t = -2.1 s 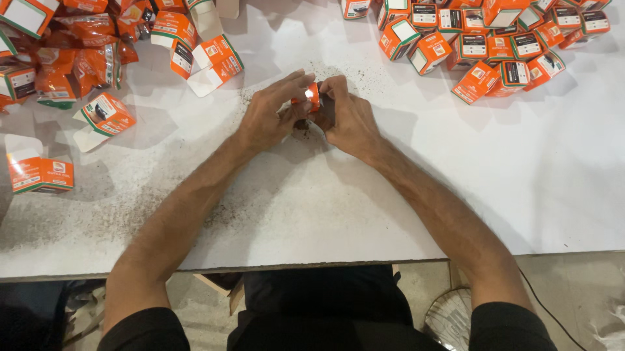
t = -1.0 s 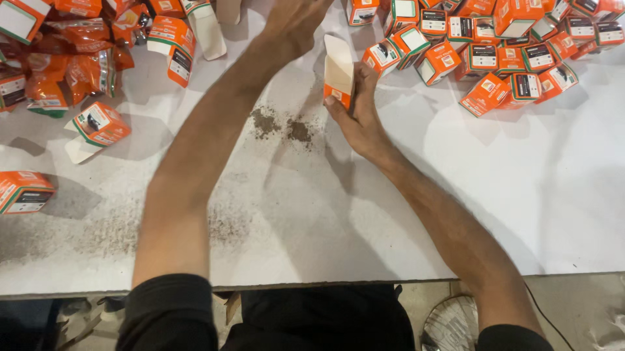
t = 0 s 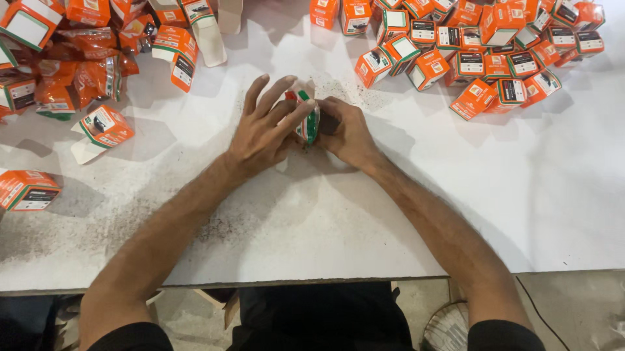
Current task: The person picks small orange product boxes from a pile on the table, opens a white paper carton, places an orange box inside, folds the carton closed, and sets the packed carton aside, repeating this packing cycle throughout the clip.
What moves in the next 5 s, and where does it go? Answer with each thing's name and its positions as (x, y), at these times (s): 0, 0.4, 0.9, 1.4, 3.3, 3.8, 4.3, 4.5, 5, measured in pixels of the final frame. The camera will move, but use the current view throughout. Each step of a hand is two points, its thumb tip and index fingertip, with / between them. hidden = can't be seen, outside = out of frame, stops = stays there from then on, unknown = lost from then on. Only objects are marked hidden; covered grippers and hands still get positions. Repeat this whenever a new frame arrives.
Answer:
small orange carton: (317, 125) (315, 124) (299, 116) (296, 115) hidden hidden hidden hidden hidden
left hand: (299, 133)/(305, 109) (305, 113)/(302, 109) (299, 102)/(292, 105) (292, 100)/(296, 98) (282, 132)/(277, 103) (286, 141)/(279, 104) (297, 132)/(228, 76) (291, 124)/(218, 73) (296, 120)/(290, 71)
right hand: (307, 137)/(306, 108) (305, 139)/(306, 109) (315, 137)/(315, 92) (323, 136)/(305, 97) (392, 33)/outside outside unknown

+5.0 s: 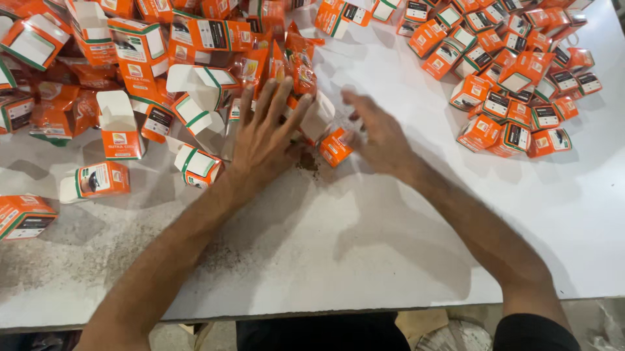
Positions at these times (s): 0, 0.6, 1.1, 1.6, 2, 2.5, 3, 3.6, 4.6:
small orange carton: (335, 146) (360, 173) (331, 129) (340, 163) (333, 183) (332, 179) (320, 172) (329, 178) (445, 102)
small orange carton: (317, 117) (317, 117) (317, 117) (317, 117) (317, 117) (317, 117) (317, 117) (317, 117) (351, 116)
orange plastic packet: hidden (279, 111) (283, 103) (288, 112) (331, 168) (329, 170) hidden hidden hidden
left hand: (304, 145)/(302, 99) (340, 146)/(336, 97) (285, 122)/(284, 89) (298, 129)/(294, 98) (322, 187)/(332, 181) (332, 180)/(335, 164) (325, 168)/(327, 155) (317, 178)/(325, 161) (333, 134)/(343, 97)
right hand: (343, 126)/(348, 93) (343, 204)/(361, 133) (315, 146)/(328, 105) (330, 186)/(351, 140) (331, 191)/(336, 157) (331, 193)/(345, 150) (327, 195)/(331, 160) (331, 193)/(334, 165) (378, 141)/(411, 101)

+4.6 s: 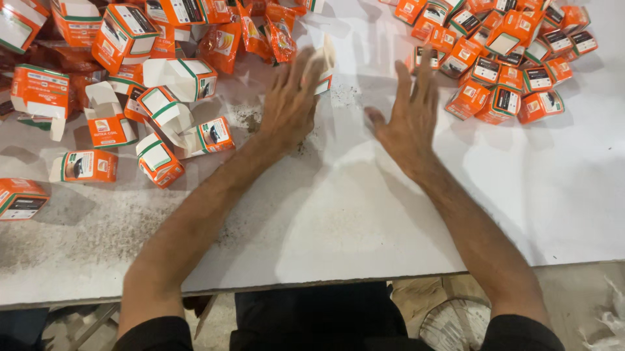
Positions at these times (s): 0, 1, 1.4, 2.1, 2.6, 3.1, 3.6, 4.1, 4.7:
small orange carton: (322, 76) (318, 134) (319, 130) (320, 133) (315, 134) (315, 132) (317, 134) (354, 98) (410, 64)
small orange carton: (212, 136) (212, 136) (212, 136) (212, 136) (212, 136) (212, 136) (212, 136) (277, 125) (328, 117)
orange plastic packet: (280, 39) (295, 100) (275, 109) (313, 126) hidden hidden hidden hidden hidden
orange plastic packet: hidden (242, 40) (242, 40) (242, 40) (242, 40) (242, 40) (242, 40) (242, 40) (240, 19)
orange plastic packet: hidden (334, 94) (285, 24) stops
left hand: (320, 110)/(326, 69) (290, 120)/(292, 101) (265, 122)/(266, 112) (312, 127)/(303, 101) (306, 128)/(305, 121) (312, 124)/(314, 115) (315, 141)/(315, 130) (244, 166)/(242, 128) (254, 59)/(276, 36)
right hand: (366, 114)/(395, 69) (318, 150)/(324, 117) (320, 153)/(323, 122) (318, 153)/(329, 111) (325, 152)/(317, 121) (323, 151)/(326, 131) (320, 148)/(334, 121) (352, 119)/(355, 101) (322, 140)/(335, 105)

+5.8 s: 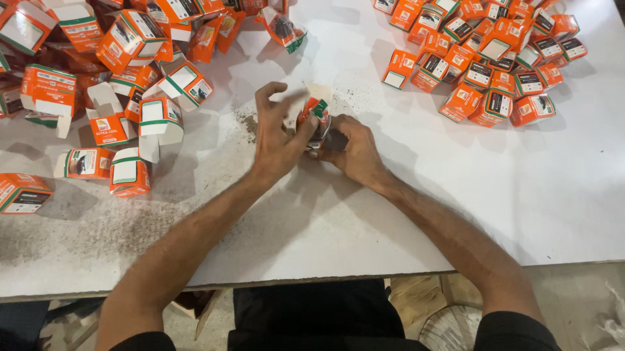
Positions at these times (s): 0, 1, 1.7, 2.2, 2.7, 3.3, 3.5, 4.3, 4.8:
small orange carton: (320, 137) (311, 133) (311, 140) (376, 79) (385, 72) stops
small orange carton: (186, 85) (186, 85) (186, 85) (191, 84) (324, 114) (327, 136) (329, 136) (324, 134) (309, 124)
orange plastic packet: (283, 29) (283, 29) (283, 29) (283, 29) (279, 24) (312, 116) (315, 123) (315, 128) (311, 121)
left hand: (314, 124)/(305, 98) (308, 123)/(313, 118) (305, 153)/(314, 140) (211, 100)/(188, 62) (286, 46)/(311, 16) (300, 129)/(303, 119) (306, 142)/(304, 136) (311, 133)/(311, 123) (304, 121)/(298, 100)
right hand: (312, 157)/(316, 127) (313, 156)/(317, 133) (315, 154)/(323, 134) (343, 116)/(360, 78) (323, 134)/(333, 99) (315, 147)/(317, 119) (314, 148)/(314, 121) (310, 150)/(314, 122) (314, 144)/(321, 109)

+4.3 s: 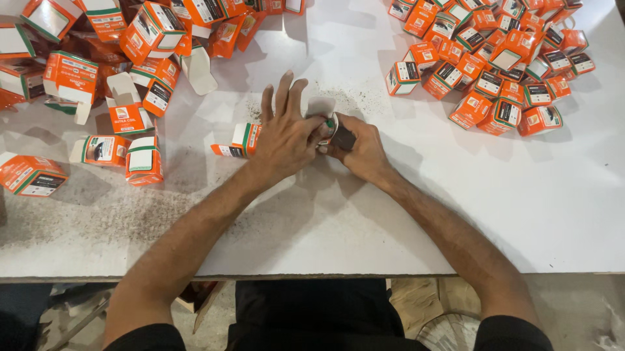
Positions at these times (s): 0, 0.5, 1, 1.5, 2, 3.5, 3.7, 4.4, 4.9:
small orange carton: (335, 135) (321, 124) (315, 127) (324, 125) (320, 133) (388, 83) stops
small orange carton: (244, 139) (244, 139) (244, 139) (244, 139) (244, 139) (328, 144) (324, 141) (312, 132) (309, 133)
left hand: (322, 133)/(323, 123) (315, 121)/(310, 100) (310, 114)/(311, 112) (317, 140)/(320, 124) (306, 149)/(316, 139) (303, 137)/(302, 135) (312, 137)/(318, 121) (309, 120)/(301, 120) (305, 128)/(309, 123)
right hand: (320, 149)/(325, 122) (324, 144)/(333, 110) (325, 148)/(321, 112) (325, 145)/(341, 121) (322, 148)/(322, 119) (329, 152)/(321, 125) (326, 151)/(319, 124) (319, 154)/(327, 114) (320, 156)/(315, 123)

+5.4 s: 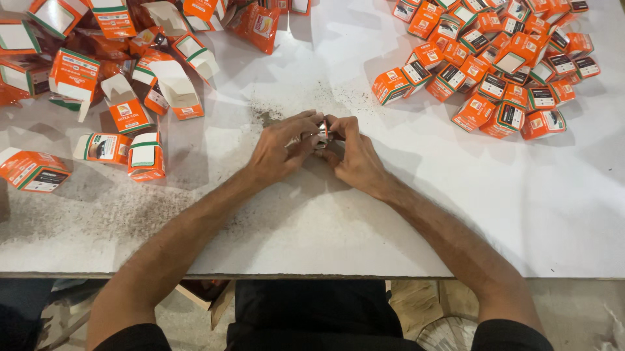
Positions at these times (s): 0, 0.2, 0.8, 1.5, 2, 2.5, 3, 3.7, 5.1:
small orange carton: (318, 135) (315, 132) (317, 137) (360, 78) stops
small orange carton: (145, 157) (145, 157) (145, 157) (328, 125) (322, 131) (329, 137) (317, 134) (323, 140) (385, 39)
orange plastic packet: (257, 26) (257, 26) (257, 26) (271, 11) (284, 77) (321, 131) hidden hidden hidden
left hand: (313, 144)/(317, 130) (309, 148)/(315, 134) (303, 157)/(312, 144) (274, 51)/(291, 15) (285, 99)/(279, 67) (317, 141)/(320, 127) (314, 124)/(313, 118) (317, 148)/(326, 128) (298, 47)/(299, 69)
right hand: (323, 153)/(336, 128) (321, 151)/(335, 128) (331, 147)/(329, 140) (319, 141)/(333, 107) (319, 152)/(323, 123) (318, 154)/(323, 125) (320, 155)/(324, 124) (321, 152)/(334, 129) (323, 100)/(334, 65)

